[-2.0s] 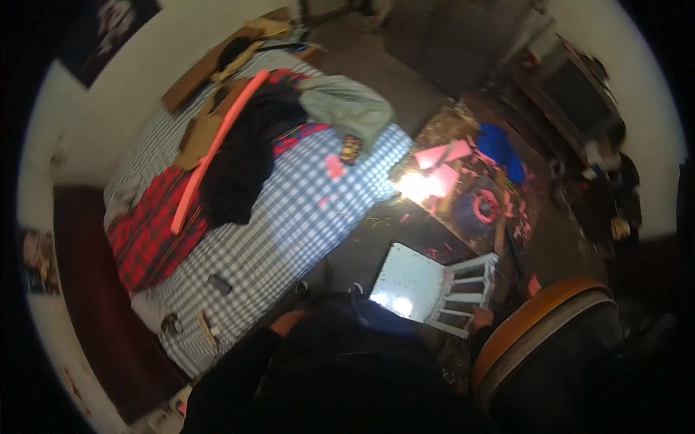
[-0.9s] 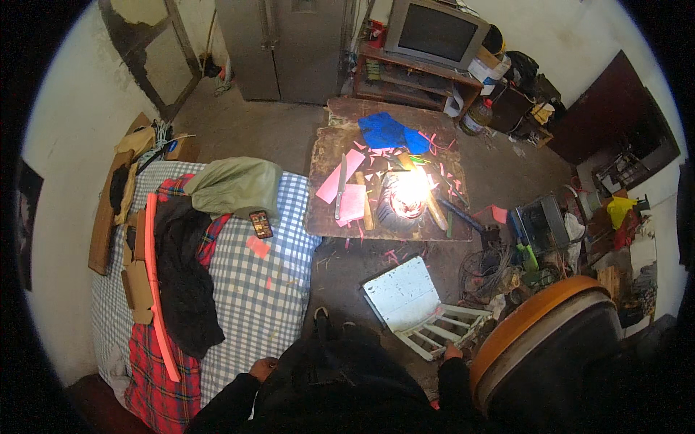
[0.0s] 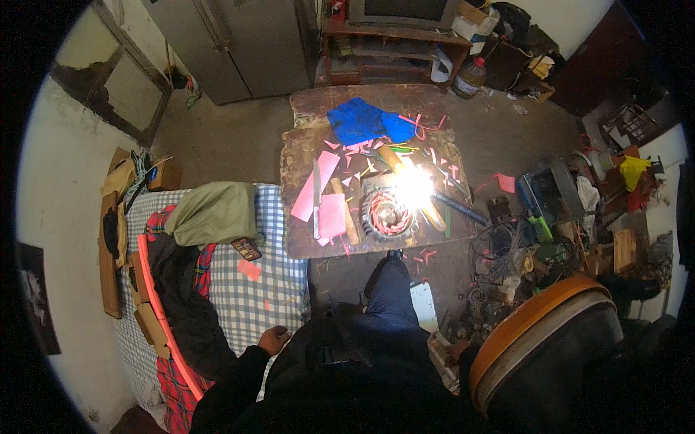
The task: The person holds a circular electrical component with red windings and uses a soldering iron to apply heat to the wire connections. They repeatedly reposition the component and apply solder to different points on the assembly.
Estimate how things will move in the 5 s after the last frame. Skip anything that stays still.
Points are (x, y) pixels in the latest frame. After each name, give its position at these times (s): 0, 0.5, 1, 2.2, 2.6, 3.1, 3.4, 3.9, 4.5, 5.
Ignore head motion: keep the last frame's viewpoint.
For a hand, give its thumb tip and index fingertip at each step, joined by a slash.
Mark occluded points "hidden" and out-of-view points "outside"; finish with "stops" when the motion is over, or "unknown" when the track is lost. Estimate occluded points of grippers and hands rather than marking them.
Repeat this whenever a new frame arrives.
left hand: (290, 335)/(285, 330) (346, 249)/(339, 234) (405, 241)/(403, 198) (394, 226)/(400, 221) (386, 210)/(391, 206) (352, 240)/(362, 236) (297, 264)/(294, 242) (363, 212)/(362, 207) (379, 198)/(379, 189) (377, 200)/(377, 192)
right hand: (447, 342)/(448, 344) (448, 285)/(449, 289) (422, 283)/(435, 272) (453, 266)/(470, 259) (452, 256)/(474, 245) (463, 251)/(463, 247) (454, 228)/(453, 224) (431, 200)/(431, 193) (389, 200)/(386, 191) (387, 199)/(386, 190)

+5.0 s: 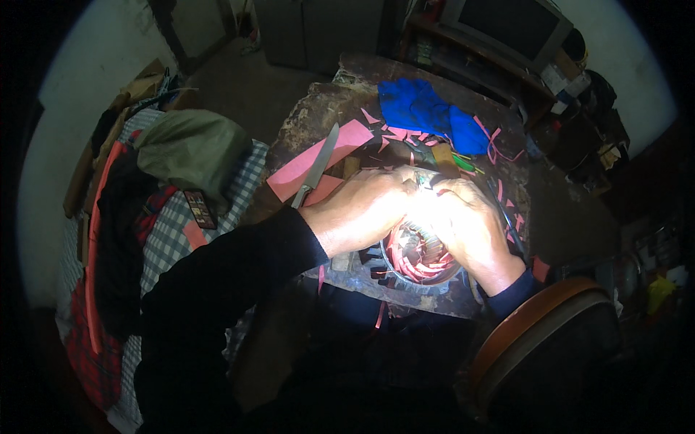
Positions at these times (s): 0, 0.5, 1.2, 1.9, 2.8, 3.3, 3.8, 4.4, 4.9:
left hand: (409, 209)/(413, 196) (409, 211)/(420, 199) (418, 208)/(425, 200) (410, 210)/(409, 202) (406, 213)/(406, 205) (416, 209)/(422, 202) (425, 208)/(438, 195) (430, 206)/(432, 203) (434, 209)/(432, 207)
right hand: (429, 212)/(432, 196) (425, 209)/(423, 196) (435, 211)/(437, 200) (423, 211)/(422, 203) (435, 201)/(431, 184) (488, 220)/(488, 210) (433, 213)/(440, 198) (444, 218)/(451, 211) (448, 219)/(452, 212)

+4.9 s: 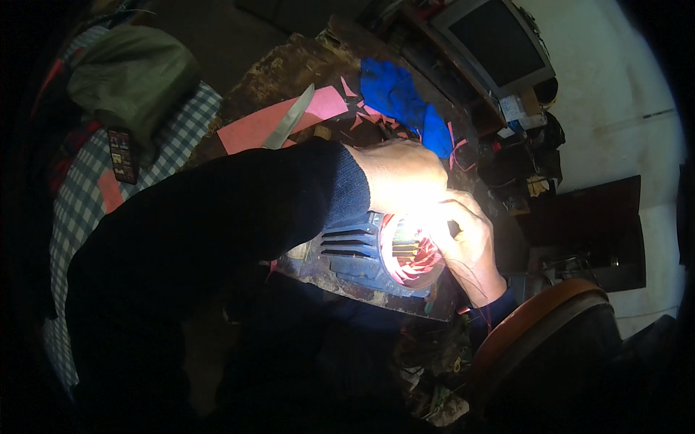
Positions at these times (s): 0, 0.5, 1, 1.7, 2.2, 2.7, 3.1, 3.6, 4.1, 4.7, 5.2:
left hand: (415, 207)/(410, 203) (425, 213)/(418, 205) (421, 215)/(420, 209) (420, 209)/(422, 204) (415, 209)/(417, 203) (423, 209)/(415, 206) (422, 209)/(415, 202) (408, 202)/(415, 192) (413, 202)/(425, 188) (417, 204)/(430, 182) (419, 204)/(425, 186)
right hand: (429, 220)/(435, 215) (426, 223)/(429, 204) (428, 227)/(433, 217) (429, 231)/(432, 205) (416, 218)/(443, 193) (423, 223)/(438, 204) (425, 221)/(435, 204) (427, 239)/(425, 212) (426, 249)/(420, 215) (430, 239)/(426, 212) (429, 241)/(421, 217)

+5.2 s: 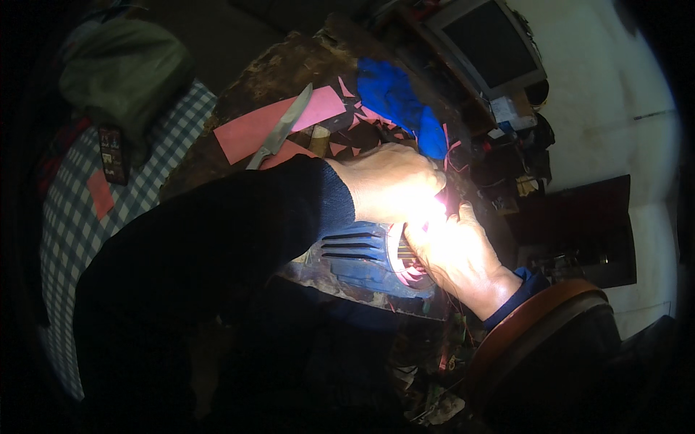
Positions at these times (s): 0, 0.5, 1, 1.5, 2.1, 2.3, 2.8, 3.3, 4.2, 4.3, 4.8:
left hand: (420, 206)/(426, 187) (417, 203)/(417, 187) (420, 204)/(424, 187) (433, 207)/(433, 189) (419, 209)/(428, 197) (419, 211)/(433, 199) (415, 211)/(427, 203) (409, 203)/(413, 200) (405, 204)/(416, 201) (406, 203)/(416, 200) (413, 206)/(433, 182)
right hand: (429, 242)/(421, 218) (446, 217)/(452, 202) (436, 214)/(438, 209) (436, 224)/(440, 220) (429, 225)/(435, 222) (434, 223)/(438, 217) (426, 227)/(432, 222) (425, 214)/(429, 211) (423, 214)/(422, 208) (424, 212)/(422, 206) (425, 218)/(429, 215)

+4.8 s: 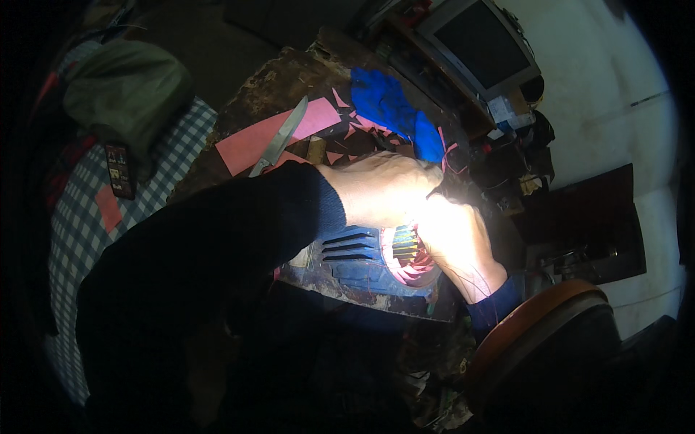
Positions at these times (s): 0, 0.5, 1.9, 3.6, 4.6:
left hand: (409, 208)/(427, 183) (410, 210)/(428, 186) (401, 203)/(401, 192) (414, 204)/(419, 197) (412, 211)/(412, 207)

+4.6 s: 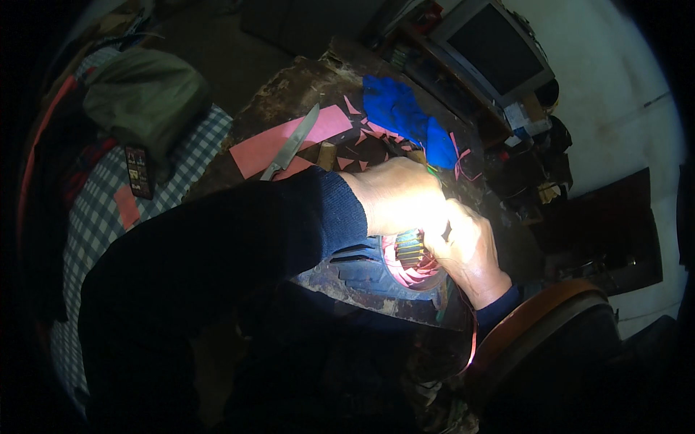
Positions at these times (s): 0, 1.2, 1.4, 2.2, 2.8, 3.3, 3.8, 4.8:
round motor stator with red windings: (402, 256) (401, 256) (404, 255) (408, 261) (414, 263) (410, 259) (409, 238) (401, 250)
left hand: (419, 215)/(419, 211) (416, 216)/(417, 210) (415, 218)/(417, 212) (420, 219)/(420, 212) (429, 229)/(426, 223) (417, 221)/(413, 216) (382, 182)/(395, 152) (379, 217)/(382, 210)
right hand: (424, 225)/(436, 219) (431, 220)/(434, 215) (426, 212)/(429, 207) (432, 221)/(433, 216) (435, 221)/(446, 219) (426, 225)/(432, 216) (473, 244)/(473, 240) (411, 215)/(406, 209)

